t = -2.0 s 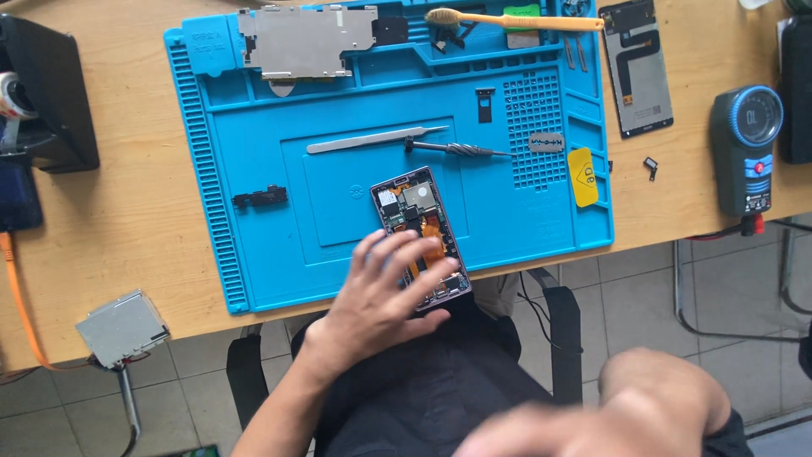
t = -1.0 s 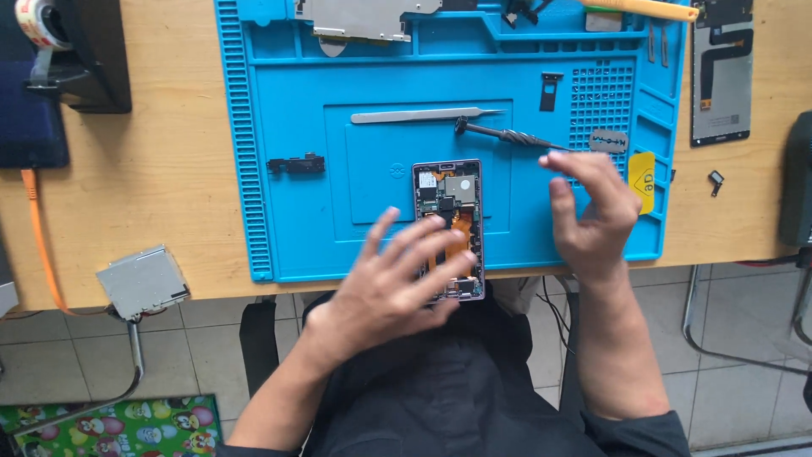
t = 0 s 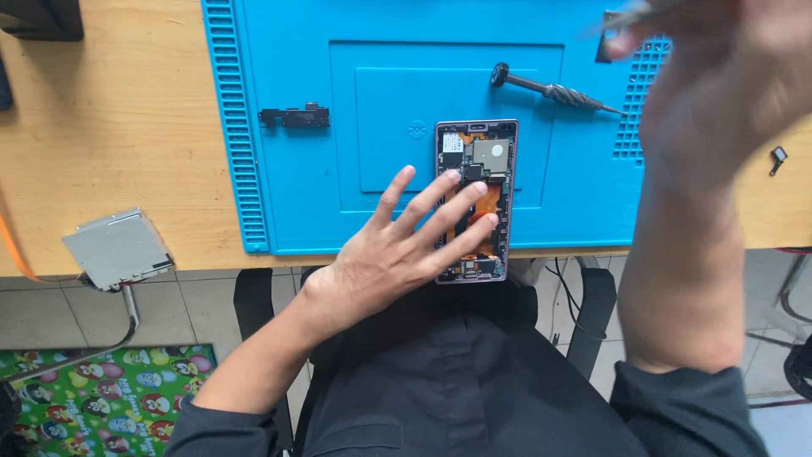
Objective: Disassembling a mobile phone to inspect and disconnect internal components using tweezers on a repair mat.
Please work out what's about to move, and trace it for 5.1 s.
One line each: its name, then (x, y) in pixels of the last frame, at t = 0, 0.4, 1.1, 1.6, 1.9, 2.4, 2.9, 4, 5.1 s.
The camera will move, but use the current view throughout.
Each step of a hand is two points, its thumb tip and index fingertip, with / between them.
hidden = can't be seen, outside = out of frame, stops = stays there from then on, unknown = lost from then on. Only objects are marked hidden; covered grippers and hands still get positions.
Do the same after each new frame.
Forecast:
opened smartphone: (473, 202) (477, 221) (473, 213) (478, 213) (478, 214) (481, 213) (480, 210) (475, 202) (460, 212)
metal tweezers: (525, 167) (613, 269) (562, 223) (559, 216) (572, 213) (549, 206) (535, 194) (532, 145) (551, 148)
left hand: (447, 222)/(496, 218) (476, 308)/(499, 257) (474, 301)/(513, 200) (498, 293)/(515, 198) (499, 288)/(515, 198) (499, 282)/(514, 197) (491, 252)/(512, 196) (477, 194)/(477, 140) (466, 191)/(470, 143)

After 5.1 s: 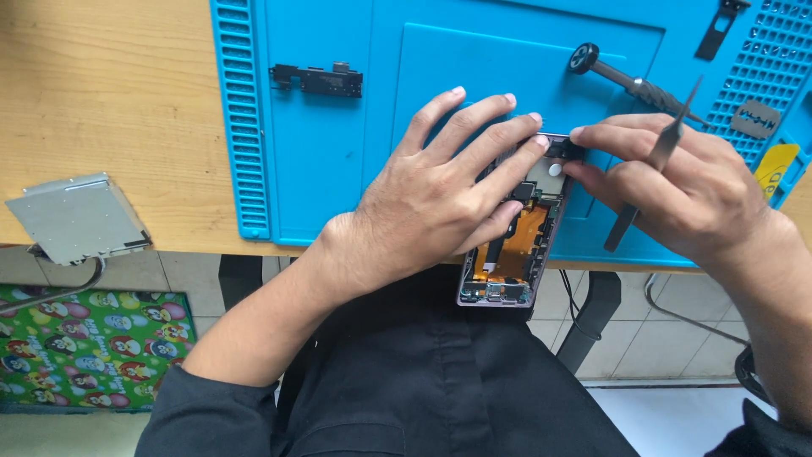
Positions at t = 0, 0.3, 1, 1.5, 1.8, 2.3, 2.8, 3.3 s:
opened smartphone: (516, 221) (523, 217) (527, 218) (536, 224) stops
metal tweezers: (653, 165) (634, 193) (716, 197) (751, 189) (722, 221) (647, 290) stops
small black plastic bracket: (563, 149) (562, 146) (594, 151) (608, 175) (600, 220) (556, 282) (560, 293) (563, 279)
left hand: (520, 193)/(540, 138) (526, 216)/(540, 137) (530, 210)/(546, 137) (616, 196)/(654, 153) (614, 230)/(633, 208) (569, 281)/(592, 267) (575, 295)/(595, 277) (587, 288)/(592, 280)
right hand: (576, 181)/(596, 167) (598, 183)/(616, 191) (619, 172)/(656, 199) (642, 187)/(722, 196) (620, 228)/(689, 244) (565, 293)/(616, 310) (586, 304)/(630, 306) (576, 288)/(617, 301)

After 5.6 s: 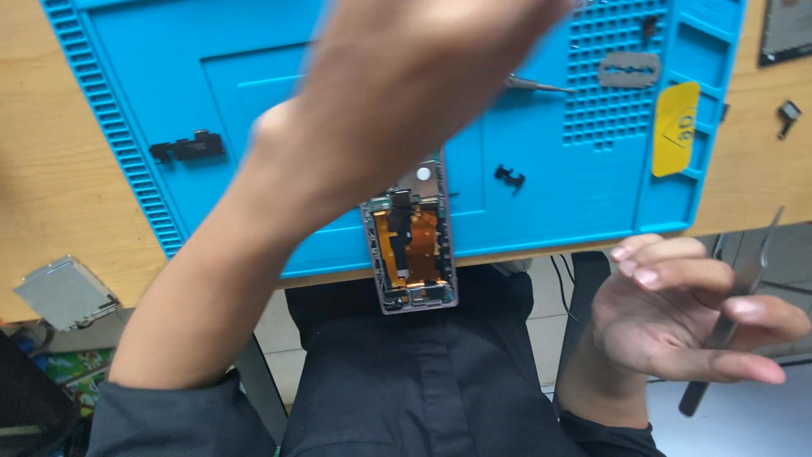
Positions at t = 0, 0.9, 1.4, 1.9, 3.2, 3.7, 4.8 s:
opened smartphone: (409, 234) (400, 212) (395, 213) (396, 218) (408, 221) (408, 222) (404, 215)
metal tweezers: (732, 315) (507, 225) (515, 234) (520, 233) (495, 277) (546, 204) (553, 190)
right hand: (760, 380)/(724, 301) (487, 229)/(489, 184) (491, 228)/(488, 193) (496, 226)/(500, 196) (475, 271)/(479, 254) (498, 191)/(504, 170) (493, 178)/(490, 166)

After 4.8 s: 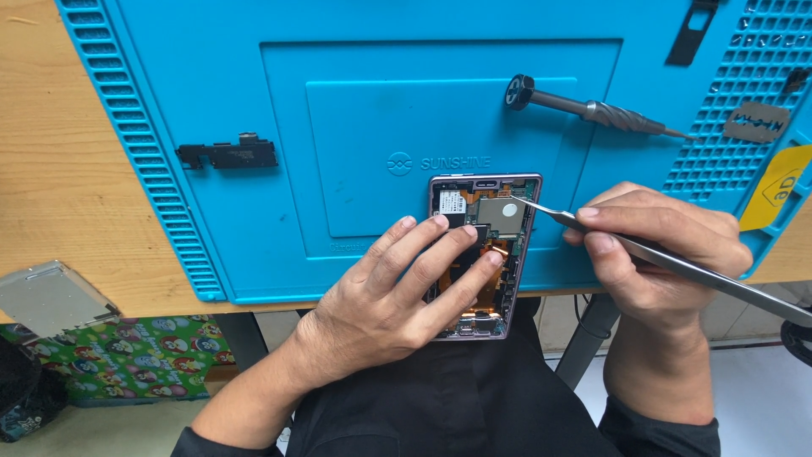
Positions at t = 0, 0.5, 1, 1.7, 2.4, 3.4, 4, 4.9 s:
opened smartphone: (478, 256) (480, 258) (481, 265) (489, 284) (484, 283) (494, 277) (496, 276) (484, 277)
metal tweezers: (660, 258) (663, 245) (692, 241) (600, 295) (579, 278) (536, 275) (535, 273) (596, 257)
left hand: (477, 277)/(495, 257) (469, 273)/(494, 257) (463, 260)/(469, 244) (488, 209)/(461, 198) (481, 213)/(465, 216) (473, 202)/(453, 218) (473, 186)/(456, 215) (473, 207)/(480, 163)
right hand: (585, 227)/(582, 211) (591, 228)/(585, 211) (663, 259)/(649, 210) (572, 279)/(565, 229) (548, 265)/(533, 215) (512, 283)/(491, 234) (512, 272)/(492, 230) (552, 260)/(547, 230)

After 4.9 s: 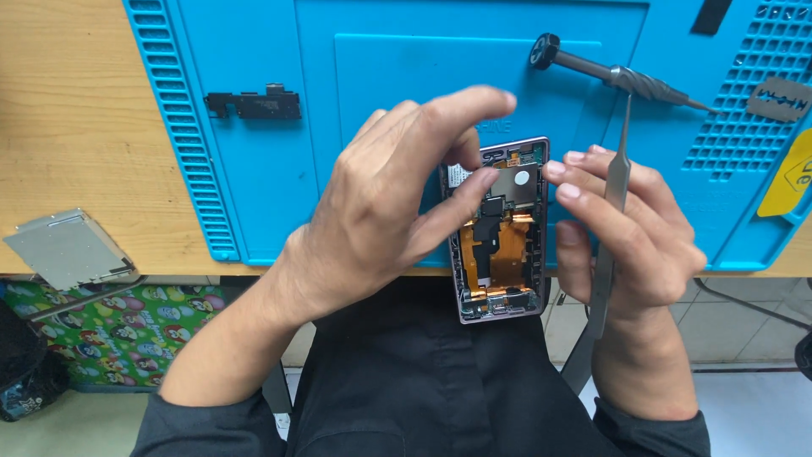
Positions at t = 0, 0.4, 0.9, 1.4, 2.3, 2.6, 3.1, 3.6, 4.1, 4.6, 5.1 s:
opened smartphone: (497, 231) (496, 233) (493, 232) (493, 236) (491, 238) (494, 239) (495, 241) (495, 241) (495, 242) (510, 253) (510, 253)
metal tweezers: (612, 218) (586, 166) (579, 138) (583, 143) (580, 147) (582, 151) (580, 153) (580, 149) (582, 151) (796, 200) outside
white label with black tab: (458, 176) (458, 176) (458, 176) (458, 176) (461, 161) (462, 167) (457, 135) (455, 150) (473, 101) (579, 76) (696, 48)
left hand: (489, 164)/(500, 108) (514, 122)/(501, 29) (459, 165)/(449, 135) (470, 183)/(459, 131) (444, 119)/(470, 114) (430, 92)/(448, 111) (430, 82)/(461, 82) (454, 125)/(462, 121) (447, 31)/(442, 45) unknown
right hand: (566, 222)/(562, 193) (514, 171)/(529, 147) (514, 142)/(523, 123) (515, 144)/(525, 125) (517, 149)/(526, 131) (517, 151)/(526, 134) (519, 153)/(526, 136) (522, 148)/(527, 134) (521, 150)/(527, 136) (755, 217)/(722, 156) outside

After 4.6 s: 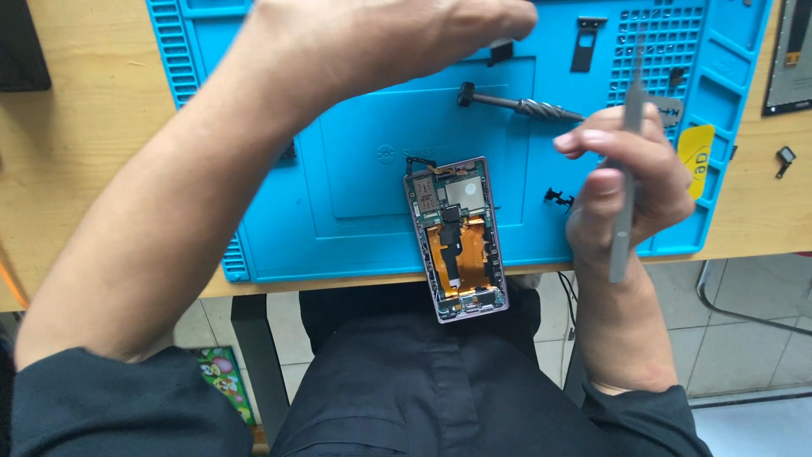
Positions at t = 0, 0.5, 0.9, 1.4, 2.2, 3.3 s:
opened smartphone: (457, 239) (457, 239) (439, 233) (443, 233) (447, 232) (454, 230)
metal tweezers: (628, 163) (681, 158) (538, 281) (495, 290) (481, 281) (604, 283)
white label with black tab: (451, 91) (519, 69) stops
right hand: (601, 177)/(581, 142) (680, 181)/(717, 124) (519, 274)/(530, 257) (484, 290)/(488, 278) (472, 282)/(469, 273) (613, 316)/(616, 276)

